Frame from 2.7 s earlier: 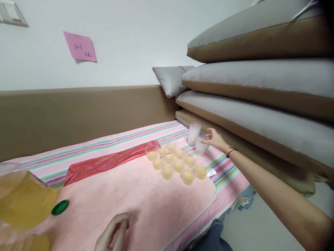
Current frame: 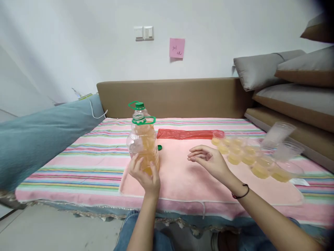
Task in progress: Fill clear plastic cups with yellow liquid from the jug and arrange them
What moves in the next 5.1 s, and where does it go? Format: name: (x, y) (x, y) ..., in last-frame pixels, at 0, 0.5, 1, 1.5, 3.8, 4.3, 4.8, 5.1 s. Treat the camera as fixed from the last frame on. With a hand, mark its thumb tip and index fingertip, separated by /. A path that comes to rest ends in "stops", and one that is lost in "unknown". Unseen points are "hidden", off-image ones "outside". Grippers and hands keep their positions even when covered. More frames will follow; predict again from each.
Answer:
uncapped clear jug with green handle: (143, 148) (146, 150) (147, 151) (161, 150) outside (309, 248) stops
left hand: (154, 163)/(147, 158) (121, 158)/(128, 155) (125, 156)/(132, 151) (133, 158)/(138, 148) outside/(275, 214) outside/(277, 216) outside/(277, 217) outside/(275, 216)
right hand: (191, 158)/(192, 152) (153, 159)/(157, 146) (140, 160)/(148, 140) (153, 159)/(161, 141) (328, 246)/(303, 205) unknown

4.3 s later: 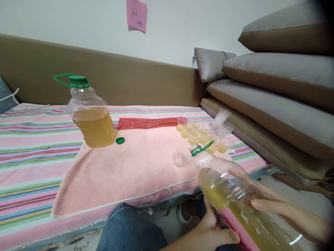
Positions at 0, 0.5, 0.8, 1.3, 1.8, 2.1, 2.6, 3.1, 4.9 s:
left hand: (243, 245)/(227, 188) (240, 241)/(227, 188) (239, 240)/(226, 188) (237, 238)/(227, 192) (237, 239)/(227, 194) (235, 236)/(226, 194) (235, 236)/(226, 194) (234, 236)/(226, 195) (238, 240)/(233, 198)

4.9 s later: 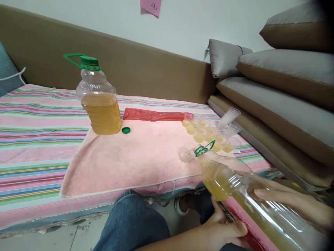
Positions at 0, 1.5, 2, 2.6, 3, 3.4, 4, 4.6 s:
uncapped clear jug with green handle: (253, 199) (252, 199) (251, 198) (248, 194) (242, 191) (214, 177) (117, 132) (90, 131)
left hand: (247, 234)/(239, 195) (246, 233)/(238, 193) (245, 232)/(237, 193) (243, 219)/(224, 176) (233, 223)/(212, 168) (186, 198)/(178, 153) (63, 176)/(73, 166) (72, 174)/(72, 172)

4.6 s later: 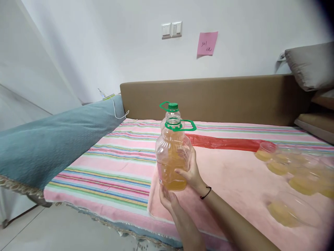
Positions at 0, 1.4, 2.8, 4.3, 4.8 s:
clear plastic cup: (290, 212) (290, 212) (325, 202) (332, 194) (332, 193)
left hand: (167, 191)/(159, 186) (277, 203)/(255, 188) outside/(303, 174) outside/(318, 172) outside/(320, 172)
right hand: (175, 169)/(187, 142) outside/(330, 205) outside outside outside

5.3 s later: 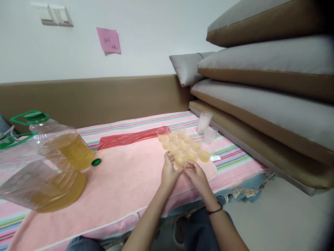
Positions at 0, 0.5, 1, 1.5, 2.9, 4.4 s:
clear plastic cup: (210, 135) (210, 135) (210, 135) (210, 135) (209, 133) (141, 184)
left hand: (184, 166)/(171, 151) (160, 178)/(161, 181) (142, 181)/(148, 180) (141, 179)/(145, 182) (140, 176)/(141, 176) (128, 189)/(132, 176)
right hand: (184, 167)/(186, 163) (185, 170)/(185, 171) (184, 167)/(185, 180) (214, 142)/(213, 140) (208, 130)/(218, 121) (141, 191)/(146, 166)

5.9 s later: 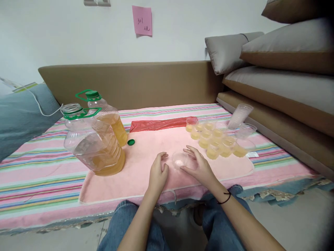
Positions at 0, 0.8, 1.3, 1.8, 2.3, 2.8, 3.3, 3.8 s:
uncapped clear jug with green handle: (95, 144) (95, 144) (95, 144) (95, 144) (95, 144) (105, 150) (107, 149) (144, 137)
left hand: (164, 166)/(167, 155) (162, 165)/(163, 153) (159, 162)/(160, 152) (142, 159)/(143, 151) (97, 171)/(77, 170) (74, 166)/(82, 159) (71, 167)/(79, 156) (85, 163)/(101, 153)
right hand: (181, 166)/(186, 147) (181, 165)/(188, 146) (181, 165)/(189, 144) (195, 154)/(197, 146) (157, 156)/(157, 154) (98, 165)/(107, 142) (90, 162)/(104, 140) (119, 162)/(135, 127)

